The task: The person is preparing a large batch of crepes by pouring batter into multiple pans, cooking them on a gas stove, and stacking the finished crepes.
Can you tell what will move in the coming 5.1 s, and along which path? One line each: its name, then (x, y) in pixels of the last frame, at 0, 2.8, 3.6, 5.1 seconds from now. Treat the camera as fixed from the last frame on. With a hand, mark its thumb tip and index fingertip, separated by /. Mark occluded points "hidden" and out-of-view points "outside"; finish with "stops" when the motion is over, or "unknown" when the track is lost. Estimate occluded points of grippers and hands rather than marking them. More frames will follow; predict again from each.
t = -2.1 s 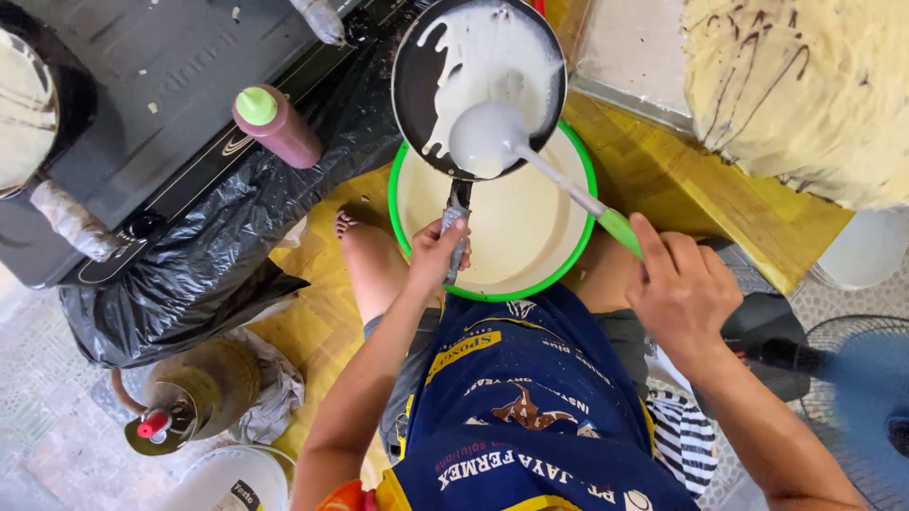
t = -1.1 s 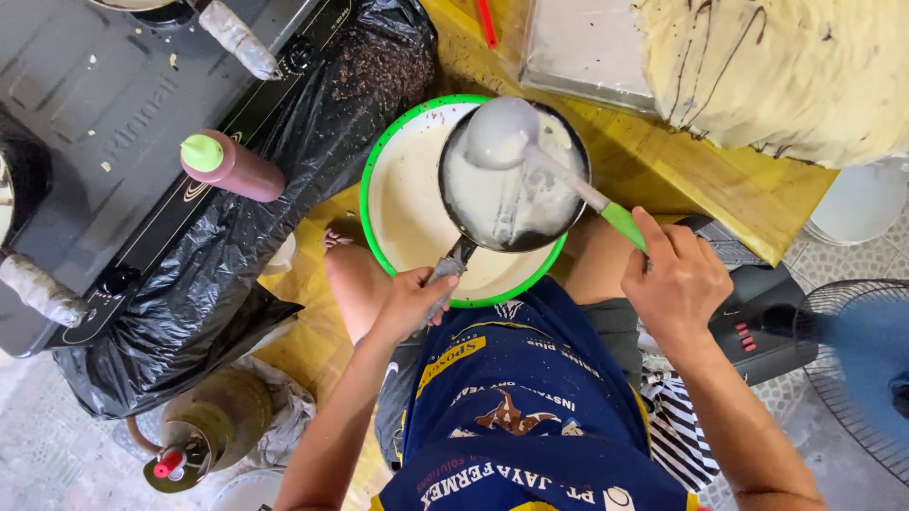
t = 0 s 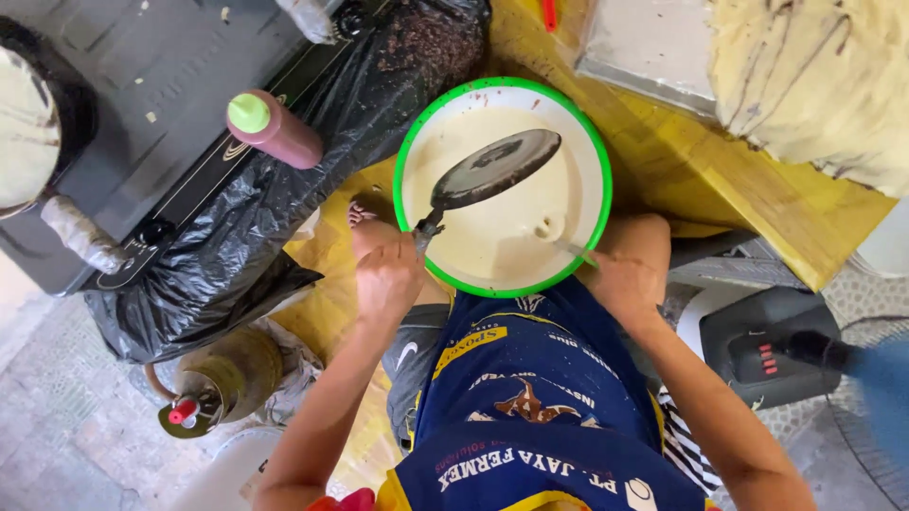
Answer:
black frying pan with wrapped handle: (496, 169) outside stops
black frying pan with wrapped handle: (308, 18) outside outside outside
ladle with green handle: (565, 246) (584, 280) stops
left hand: (416, 241)/(406, 233) (271, 291)/(291, 310) (555, 149)/(520, 100) outside
right hand: (597, 274)/(584, 258) (869, 5)/outside (585, 59)/(572, 83) outside

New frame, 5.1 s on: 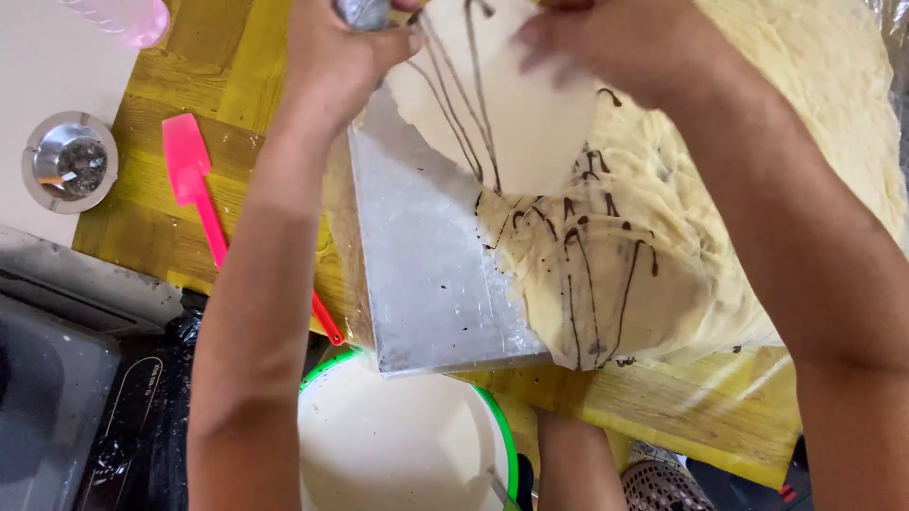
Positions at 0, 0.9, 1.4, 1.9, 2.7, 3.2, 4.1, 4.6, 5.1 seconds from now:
black frying pan with wrapped handle: (364, 11) outside outside outside outside outside (556, 458) outside outside
red spatula: (325, 318) (325, 318) (325, 318) (325, 318) (325, 318) (325, 318) (657, 480) outside (672, 505)
crepe with chocolate stripes: (490, 97) (480, 65) (480, 65) (480, 65) (480, 65) (480, 65) hidden hidden hidden
left hand: (416, 39)/(408, 1) outside outside outside outside outside outside outside outside
right hand: (526, 34)/(523, 22) (370, 503)/(326, 449) outside outside outside outside outside/(667, 486) outside outside

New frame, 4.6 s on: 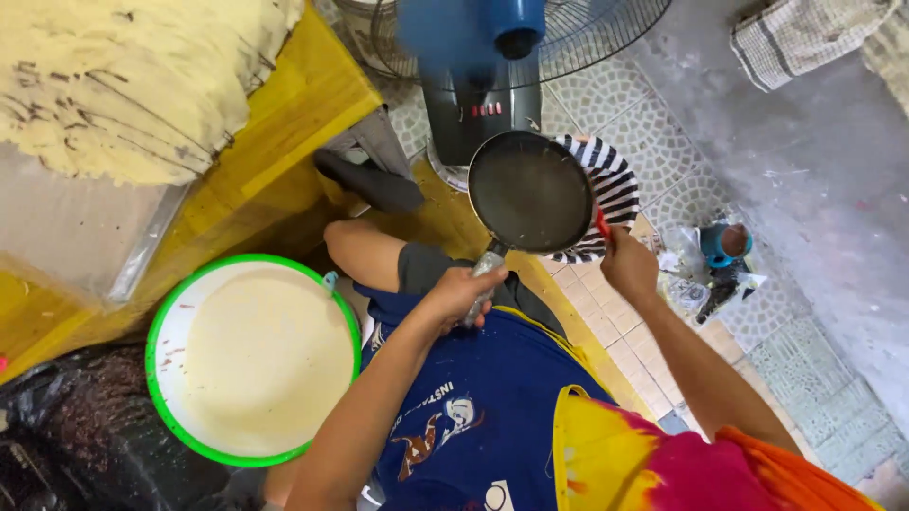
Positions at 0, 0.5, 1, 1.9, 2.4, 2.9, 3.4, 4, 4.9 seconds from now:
black frying pan with wrapped handle: (531, 192) (572, 230) outside outside outside outside outside outside (200, 506)
ladle with green handle: (331, 281) (331, 281) (331, 281) (374, 306) (305, 289) (248, 423) (167, 476) (218, 434) (234, 343)
red spatula: (602, 224) (459, 237) (273, 253) (89, 276) stops
left hand: (503, 265)/(490, 288) (502, 292)/(500, 328) outside (341, 504)/outside (326, 509)/outside (298, 490)/(328, 489) (313, 494)/(345, 478) (293, 468)/(330, 469) (333, 474)/(355, 477)
right hand: (612, 236)/(614, 227) (614, 214)/(617, 217) (310, 291)/(270, 271) (379, 296)/(382, 292) (340, 255)/(329, 240) (313, 367)/(275, 380) (257, 408)/(209, 427) (305, 380)/(266, 390) (343, 312)/(303, 305)

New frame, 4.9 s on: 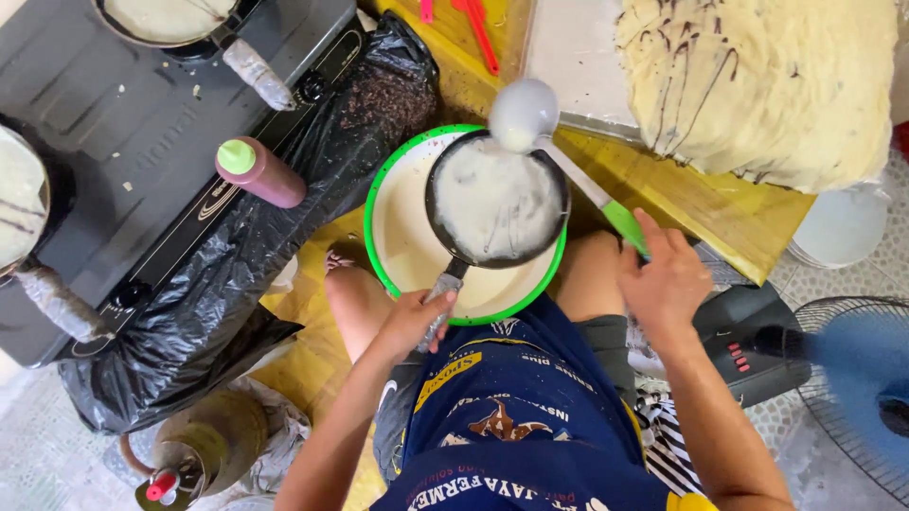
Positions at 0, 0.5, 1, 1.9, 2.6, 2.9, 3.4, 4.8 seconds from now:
black frying pan with wrapped handle: (173, 14) (173, 14) (173, 14) outside outside outside outside (55, 352)
black frying pan with wrapped handle: (497, 199) (461, 199) (414, 202) outside outside stops
ladle with green handle: (571, 170) (536, 264) (535, 286) (534, 306) stops
chocolate squeeze bottle with green cap: (261, 172) (261, 172) (261, 172) (261, 172) (261, 172) (261, 172) (261, 172) (330, 194)
crepe with chocolate stripes: (170, 14) (170, 14) (170, 14) outside outside outside outside hidden
left hand: (453, 293)/(443, 314) (389, 288)/(366, 289) (401, 287)/(385, 295) (270, 80)/(295, 103) (196, 146)/(269, 110) (316, 245)/(373, 251) (462, 272)/(452, 293) (155, 494)/(202, 494)
right hand: (630, 245)/(636, 212) (583, 288)/(586, 287) (549, 298)/(553, 282) outside (679, 97)/(682, 82) (718, 74)/(738, 13) outside (305, 227)/(286, 147)

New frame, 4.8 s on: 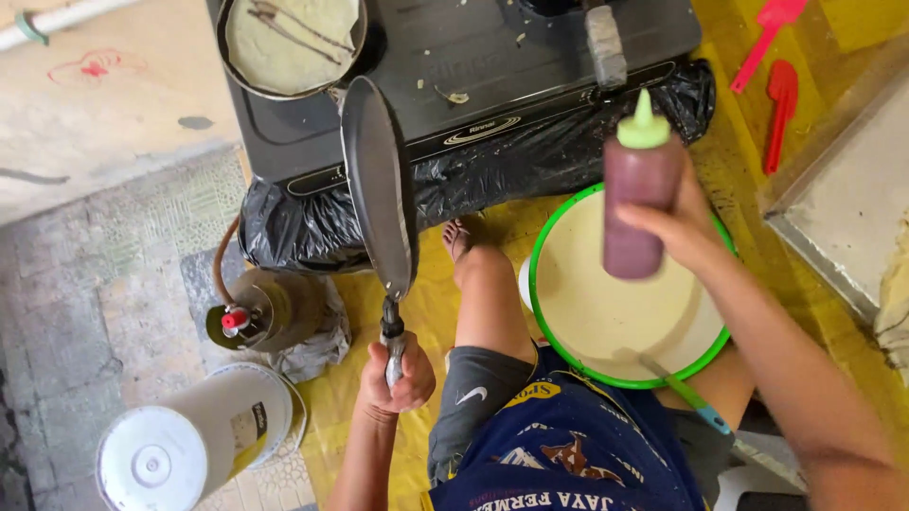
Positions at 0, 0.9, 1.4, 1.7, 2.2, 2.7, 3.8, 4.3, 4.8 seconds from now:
black frying pan with wrapped handle: (379, 185) (633, 271) (565, 216) (236, 212) (609, 248) (655, 254) (671, 230) (754, 240) (749, 298)
ladle with green handle: (679, 387) (679, 387) (679, 387) (682, 378) (686, 362) (810, 342) (886, 283) (858, 312) (836, 320)
chocolate squeeze bottle with green cap: (639, 196) (684, 347) (730, 238) (521, 141) stops
left hand: (370, 346)/(401, 372) (574, 363)/(551, 365) (518, 348)/(506, 357) (394, 359)/(387, 353) (555, 356)/(521, 357) (578, 318)/(541, 312) (604, 312)/(600, 333) (666, 309)/(646, 327) (659, 347)/(628, 347)
right hand: (617, 213)/(648, 137) (677, 355)/(705, 322) (691, 245)/(746, 200) (506, 171)/(545, 120) (672, 365)/(684, 352) (842, 391)/(848, 384) (901, 369)/(906, 326) (882, 406)/(886, 367) (829, 403)/(845, 372)

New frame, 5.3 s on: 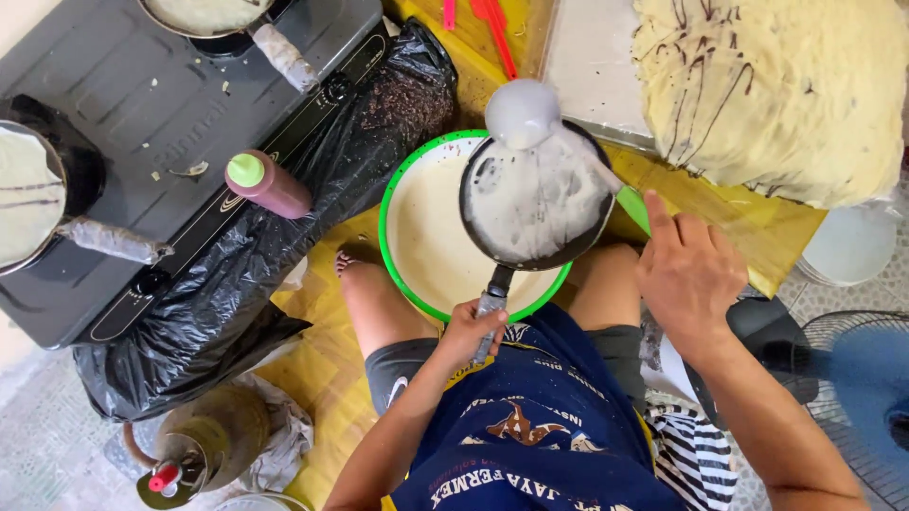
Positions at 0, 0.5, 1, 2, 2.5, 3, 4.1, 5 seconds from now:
black frying pan with wrapped handle: (537, 194) (541, 185) (520, 187) (435, 186) (417, 252) outside hidden (74, 190)
black frying pan with wrapped handle: (21, 196) (21, 196) (21, 196) (21, 196) (21, 196) (53, 89) outside hidden
ladle with green handle: (579, 153) (560, 158) (591, 149) (548, 274) (553, 287) (558, 301) stops
crepe with chocolate stripes: (21, 196) (21, 196) (21, 196) (21, 196) (21, 196) (51, 78) hidden (692, 13)
left hand: (502, 315)/(501, 319) (505, 313)/(498, 314) (474, 308)/(469, 312) (427, 279)/(406, 287) (429, 349)/(434, 362) (135, 283)/(161, 290) (325, 180)/(319, 186) (445, 312)/(436, 308)
right hand: (662, 231)/(650, 192) (657, 243)/(639, 197) (667, 243)/(668, 199) (584, 292)/(565, 282) (122, 256)/(151, 226) (20, 176)/(3, 178) (737, 111)/(770, 61) unknown

